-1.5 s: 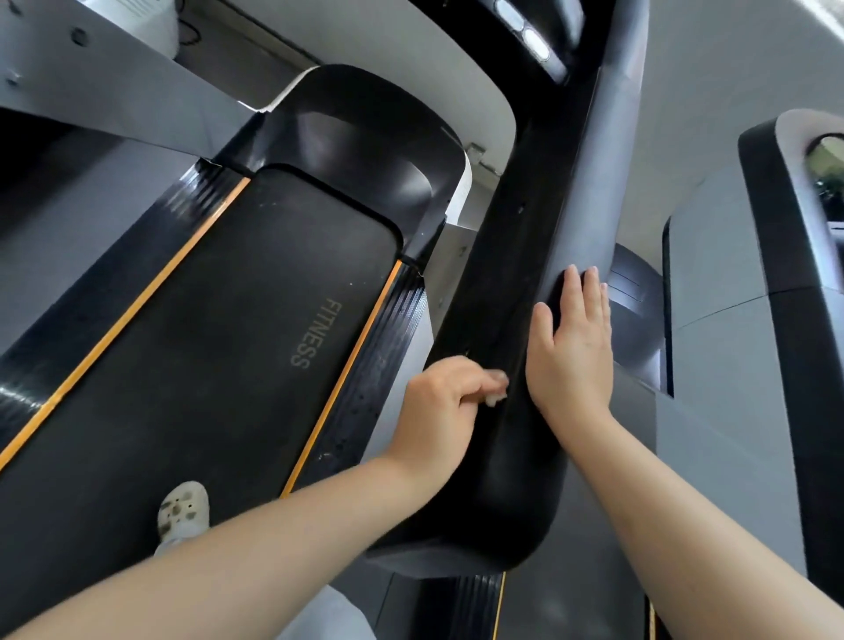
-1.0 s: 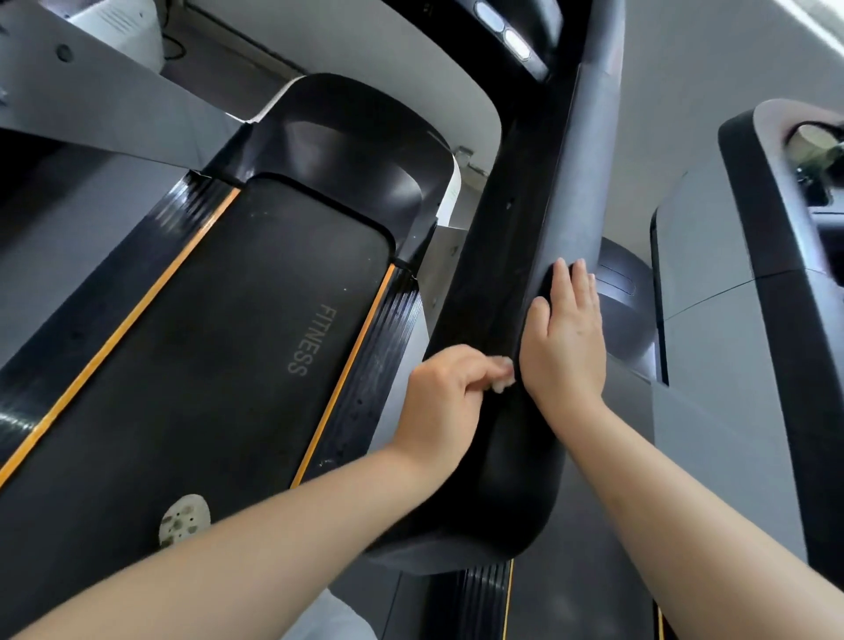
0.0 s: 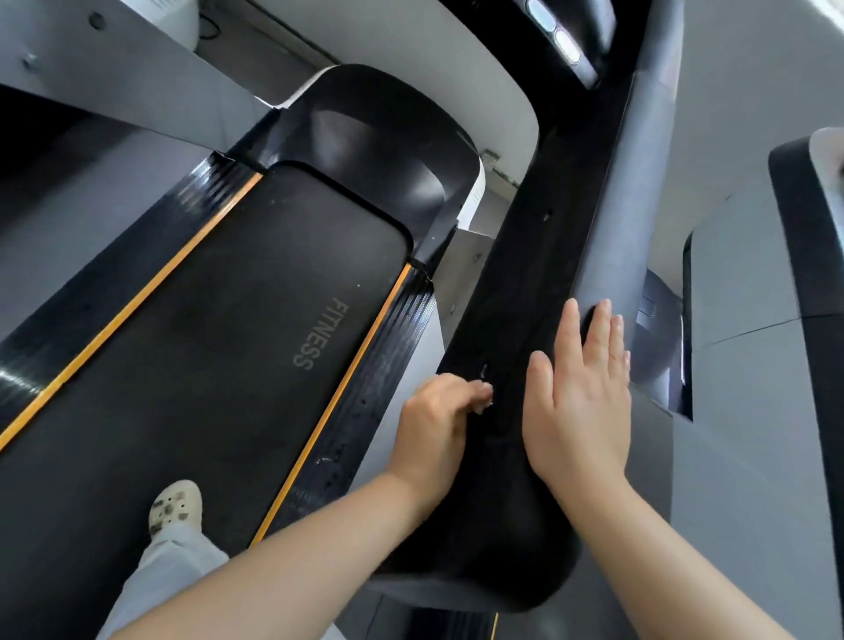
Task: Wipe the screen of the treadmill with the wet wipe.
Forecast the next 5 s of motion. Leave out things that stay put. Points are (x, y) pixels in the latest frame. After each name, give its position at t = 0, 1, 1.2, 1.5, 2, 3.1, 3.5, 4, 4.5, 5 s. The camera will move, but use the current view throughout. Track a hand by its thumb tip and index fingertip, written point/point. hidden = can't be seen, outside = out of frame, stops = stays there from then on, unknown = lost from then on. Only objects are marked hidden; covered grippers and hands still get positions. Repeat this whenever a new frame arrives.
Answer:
crumpled white wet wipe: (483, 402) (444, 410) (445, 367) (433, 424) (403, 451) (448, 417) (497, 447) (520, 399) (506, 415) (473, 421)
left hand: (477, 390)/(489, 396) (434, 410)/(444, 398) (438, 364)/(448, 358) (429, 421)/(437, 416) (400, 448)/(405, 447) (444, 414)/(453, 407) (489, 440)/(493, 445) (510, 386)/(521, 394) (497, 401)/(513, 405) (458, 412)/(476, 412)
right hand: (546, 344)/(573, 290) (544, 355)/(571, 292) (542, 351)/(572, 288) (543, 353)/(573, 290) (544, 355)/(570, 289) (547, 353)/(570, 293) (577, 352)/(575, 298) (578, 344)/(576, 298) (557, 445)/(578, 376) (526, 448)/(575, 374)

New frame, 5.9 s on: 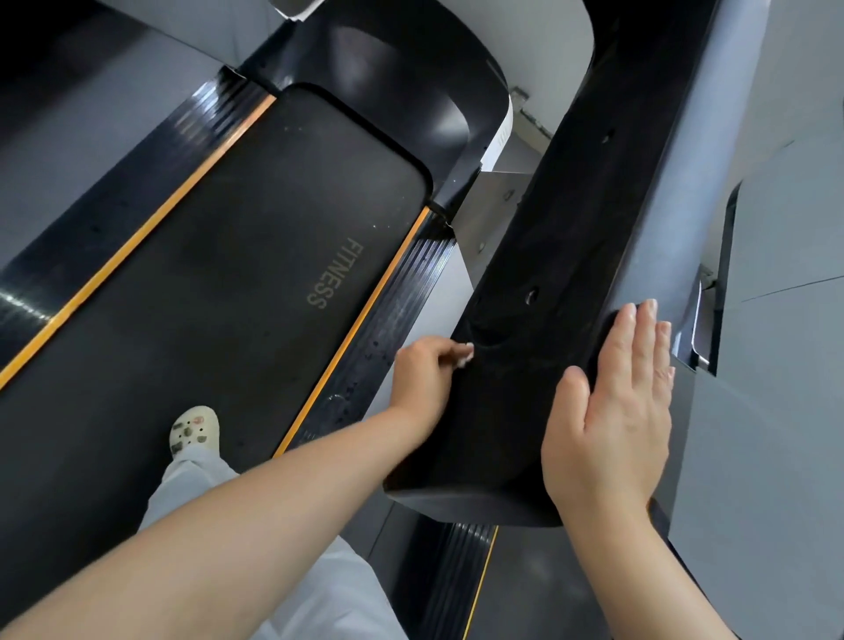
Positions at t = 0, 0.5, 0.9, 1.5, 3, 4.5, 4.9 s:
crumpled white wet wipe: (466, 356) (447, 361) (427, 390) (392, 443) (463, 456) (396, 425) (485, 350)
left hand: (460, 350)/(472, 350) (431, 360)/(452, 350) (409, 391)/(430, 381) (382, 443)/(395, 441) (442, 450)/(480, 442) (396, 427)/(406, 429) (477, 348)/(492, 341)
right hand: (589, 372)/(638, 302) (589, 375)/(638, 304) (587, 373)/(637, 303) (584, 375)/(634, 306) (626, 374)/(624, 308) (622, 382)/(622, 314) (618, 378)/(616, 312)

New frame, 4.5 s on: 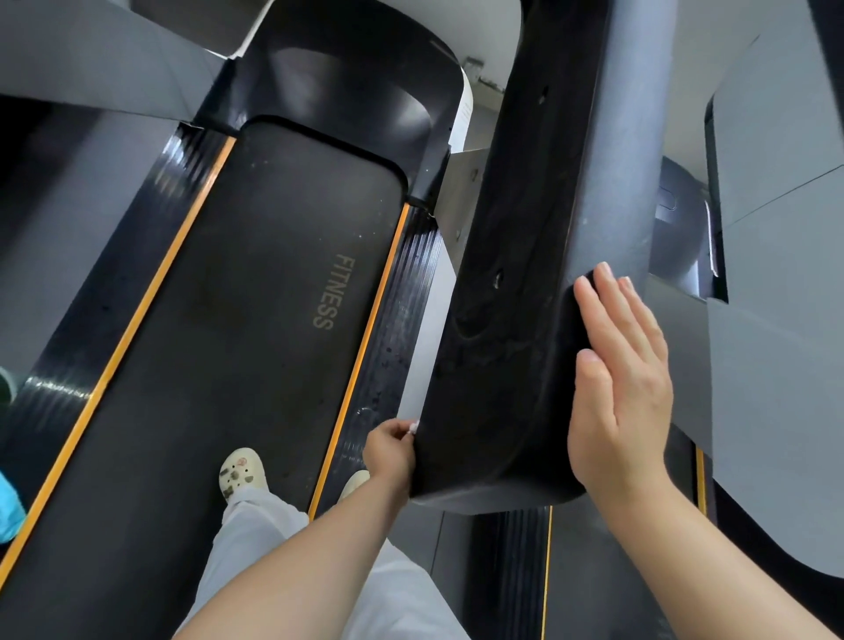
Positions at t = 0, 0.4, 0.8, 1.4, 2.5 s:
crumpled white wet wipe: (413, 428) (472, 339) (504, 396) outside outside
left hand: (414, 429)/(423, 429) (463, 339)/(477, 328) (502, 388)/(530, 385) outside outside
right hand: (598, 345)/(588, 275) (593, 342)/(582, 273) (578, 345)/(555, 281) outside outside

